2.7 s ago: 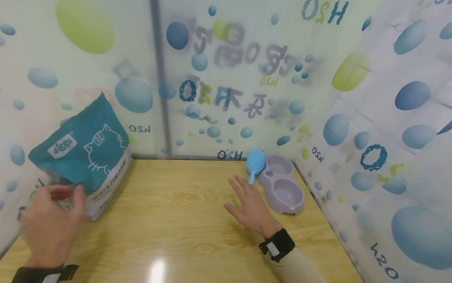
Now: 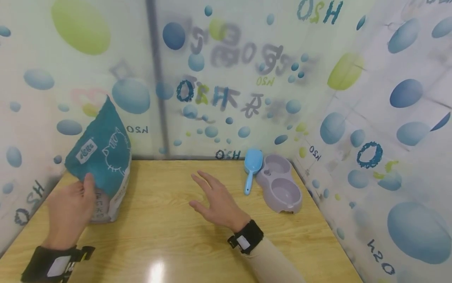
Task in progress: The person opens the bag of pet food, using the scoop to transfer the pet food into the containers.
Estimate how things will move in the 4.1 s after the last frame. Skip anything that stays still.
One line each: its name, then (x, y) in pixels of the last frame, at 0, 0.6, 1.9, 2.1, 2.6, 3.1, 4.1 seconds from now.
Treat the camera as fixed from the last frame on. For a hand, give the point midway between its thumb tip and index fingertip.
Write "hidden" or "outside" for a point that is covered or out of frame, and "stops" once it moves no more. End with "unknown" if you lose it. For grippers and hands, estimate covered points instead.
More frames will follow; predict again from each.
teal and white pet food bag: (102, 160) (117, 164) (152, 166) (159, 167) (174, 168) (180, 168) (190, 166)
left hand: (82, 189) (97, 192) (141, 193) (148, 192) (166, 191) (175, 191) (190, 189)
right hand: (187, 188) (178, 190) (164, 195) (164, 196) (173, 193) (182, 190) (197, 188)

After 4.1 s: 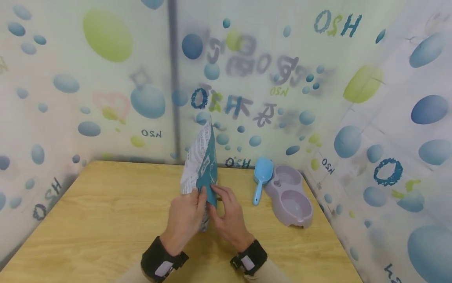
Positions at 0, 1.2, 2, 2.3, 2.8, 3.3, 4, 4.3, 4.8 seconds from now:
left hand: (200, 195) (207, 191) (203, 194) (199, 191) (191, 173) (197, 160) (205, 148) stops
right hand: (206, 195) (213, 194) (216, 193) (216, 191) (214, 178) (214, 164) (207, 153) stops

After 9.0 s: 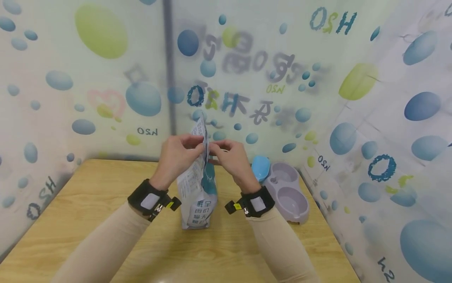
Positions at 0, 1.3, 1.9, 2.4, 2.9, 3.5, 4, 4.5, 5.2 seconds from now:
teal and white pet food bag: (198, 178) (198, 177) (201, 178) (201, 177) (200, 178) (201, 178) (199, 178) (167, 172) (175, 181)
left hand: (199, 142) (193, 142) (184, 139) (189, 138) (189, 145) (186, 146) (173, 142) (157, 120) (192, 151)
right hand: (205, 145) (209, 144) (220, 145) (218, 141) (211, 141) (224, 146) (225, 147) (195, 155) (208, 185)

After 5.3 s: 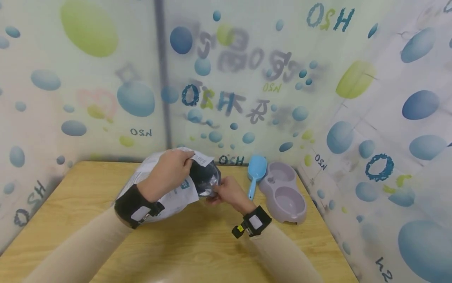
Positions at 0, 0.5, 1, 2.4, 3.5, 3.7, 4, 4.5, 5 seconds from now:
teal and white pet food bag: (169, 184) (166, 186) (157, 189) stops
left hand: (189, 156) (190, 169) (179, 176) (178, 183) (175, 182) (182, 188) (192, 186) (197, 196) (185, 182)
right hand: (207, 189) (210, 200) (192, 214) (200, 214) (204, 217) (204, 216) (205, 216) (203, 213) (202, 218)

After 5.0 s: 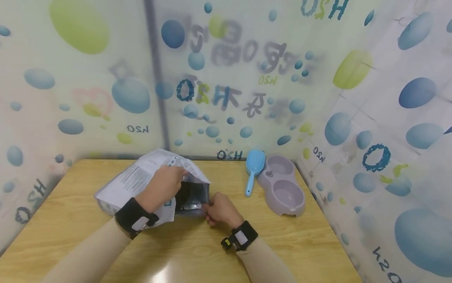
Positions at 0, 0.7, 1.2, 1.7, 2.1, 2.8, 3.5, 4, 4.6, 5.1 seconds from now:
blue plastic scoop: (255, 165) (255, 165) (255, 165) (255, 165) (255, 165) (255, 165) (254, 164) (253, 167) (244, 170) (236, 176)
right hand: (200, 213) (200, 212) (204, 204) (218, 190) (230, 182) (247, 179) (248, 180) (253, 179) (248, 177) (243, 184)

